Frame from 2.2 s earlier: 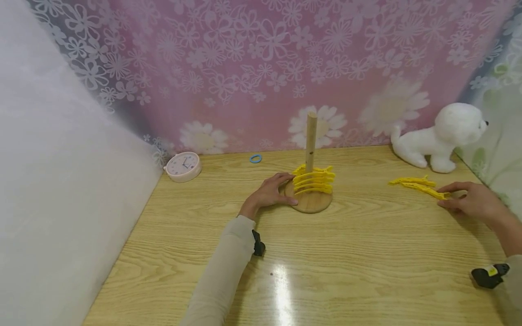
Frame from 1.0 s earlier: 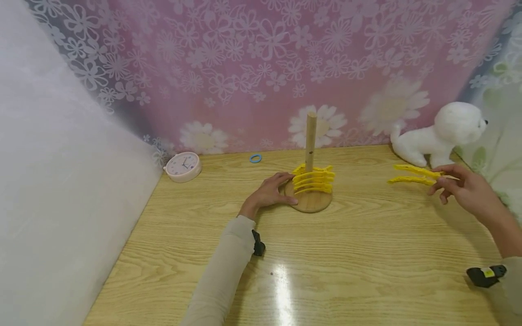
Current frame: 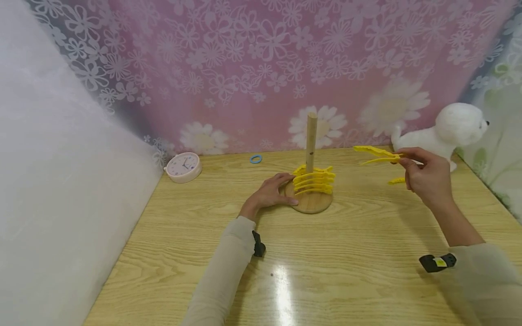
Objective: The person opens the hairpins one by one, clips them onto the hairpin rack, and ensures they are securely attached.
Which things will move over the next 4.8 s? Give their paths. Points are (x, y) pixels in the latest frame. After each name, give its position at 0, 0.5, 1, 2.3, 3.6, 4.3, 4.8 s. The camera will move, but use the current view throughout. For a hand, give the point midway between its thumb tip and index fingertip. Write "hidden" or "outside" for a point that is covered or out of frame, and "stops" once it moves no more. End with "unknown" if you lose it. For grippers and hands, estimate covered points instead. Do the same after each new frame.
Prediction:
yellow hairpin: (378, 154) (353, 153) (326, 158) (313, 165) stops
right hand: (402, 157) (377, 153) (349, 154) (332, 161) (331, 166) (375, 165) (407, 170)

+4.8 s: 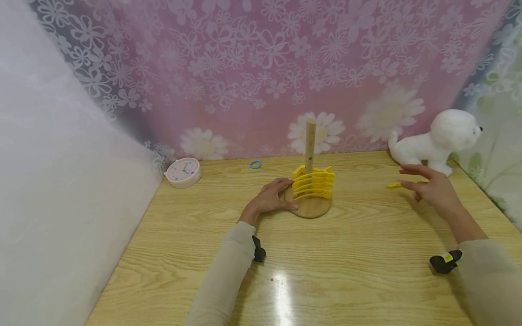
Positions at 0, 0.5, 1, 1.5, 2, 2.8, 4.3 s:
yellow hairpin: (396, 185) (396, 185) (411, 184) (412, 183) (415, 185) (410, 172) (333, 158)
right hand: (404, 174) (419, 182) (422, 184) (425, 186) (426, 188) (421, 173) (348, 159)

